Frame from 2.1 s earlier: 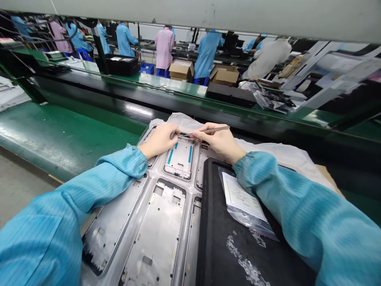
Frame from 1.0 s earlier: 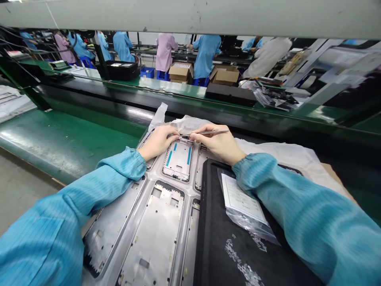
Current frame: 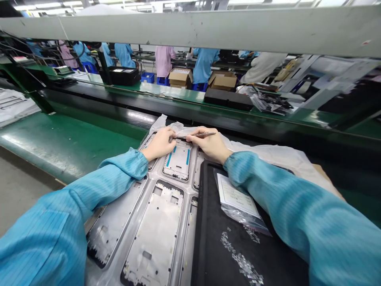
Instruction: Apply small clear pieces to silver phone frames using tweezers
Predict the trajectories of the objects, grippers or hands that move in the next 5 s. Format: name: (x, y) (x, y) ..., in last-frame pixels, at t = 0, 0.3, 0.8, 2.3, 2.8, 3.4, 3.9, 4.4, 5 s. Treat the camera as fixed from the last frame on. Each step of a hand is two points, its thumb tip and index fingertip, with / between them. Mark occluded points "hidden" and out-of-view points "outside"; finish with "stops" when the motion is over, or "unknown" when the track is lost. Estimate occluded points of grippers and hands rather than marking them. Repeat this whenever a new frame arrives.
metal tweezers: (197, 136) (197, 136) (197, 136) (200, 134) (205, 133) (207, 134) (237, 127) (249, 168) (286, 172)
black tray: (243, 229) (243, 229) (243, 229) (243, 229) (243, 229) (243, 229) (243, 229) (252, 257) (300, 261)
right hand: (184, 136)/(188, 140) (183, 137)/(187, 139) (184, 137)/(188, 140) (186, 137)/(189, 139) (189, 135)/(193, 138) (193, 135)/(196, 136) (215, 127)/(222, 132) (237, 166)/(230, 166) (270, 171)/(263, 170)

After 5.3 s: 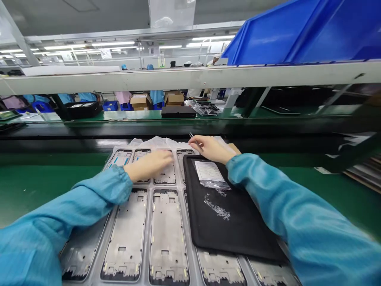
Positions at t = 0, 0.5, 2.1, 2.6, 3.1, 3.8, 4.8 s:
metal tweezers: (196, 141) (196, 147) (195, 152) (196, 152) (200, 149) (201, 151) (203, 154)
left hand: (158, 161)/(167, 164) (161, 162)/(163, 169) (208, 189)/(203, 197) (200, 189)/(201, 193) unknown

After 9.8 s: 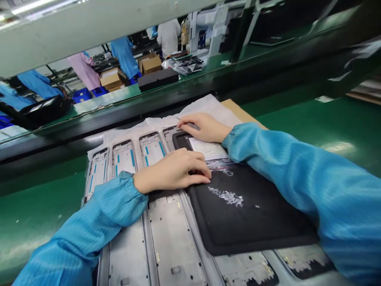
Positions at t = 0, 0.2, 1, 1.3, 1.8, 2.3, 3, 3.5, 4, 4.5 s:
metal tweezers: (192, 126) (192, 125) (189, 127) (188, 127) (188, 118) (181, 114) (186, 119) (187, 118) (197, 111) (203, 113)
left hand: (210, 181)/(207, 182) (212, 182)/(207, 185) (181, 135)/(182, 138) (166, 124)/(174, 125) (172, 131)/(170, 129) (164, 126)/(162, 126) (161, 123)/(159, 125) (161, 124)/(161, 123) (151, 120)/(150, 117) (144, 118)/(144, 118)

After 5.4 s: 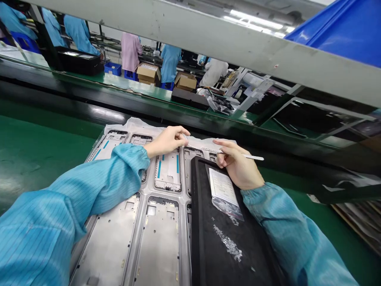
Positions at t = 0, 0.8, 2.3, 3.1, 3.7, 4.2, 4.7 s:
metal tweezers: (237, 155) (231, 155) (233, 153) (225, 170) (239, 162) (218, 157) (229, 158)
left hand: (187, 143)/(190, 139) (185, 144)/(190, 134) (185, 142)/(188, 143) (189, 143)/(187, 145) (193, 145)/(187, 146) (193, 140)/(187, 143) (196, 142)/(190, 141)
right hand: (220, 146)/(214, 142) (215, 149)/(214, 145) (220, 143)/(212, 145) (211, 155)/(204, 148) (241, 146)/(221, 154) (208, 145)/(212, 153) (215, 147)/(217, 148)

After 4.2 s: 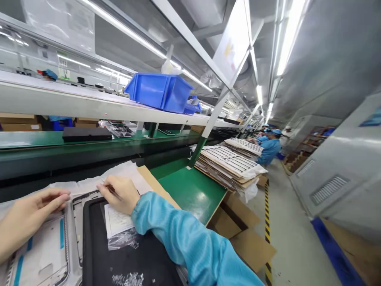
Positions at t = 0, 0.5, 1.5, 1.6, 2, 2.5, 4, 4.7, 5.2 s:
metal tweezers: (112, 191) (117, 189) (103, 208) (103, 207) (104, 206) (105, 204) (116, 187) (111, 196) (109, 201)
silver phone frame with blue strips: (40, 248) (40, 248) (40, 248) (40, 248) (40, 248) (40, 248) (40, 245) (26, 255) (26, 255)
left hand: (76, 192)/(74, 197) (77, 193)/(76, 192) (78, 192)/(81, 188) (78, 193)/(82, 189) (81, 193)/(84, 189) (80, 192)/(86, 188) (73, 190)/(79, 180) (76, 188)/(77, 184) (75, 185)/(75, 184)
right hand: (98, 186)/(106, 190) (99, 187)/(105, 185) (88, 207)/(81, 209) (89, 207)/(83, 209) (89, 207)/(86, 210) (88, 206)/(88, 209) (92, 190)/(100, 189) (89, 197)/(89, 196) (91, 199)/(86, 199)

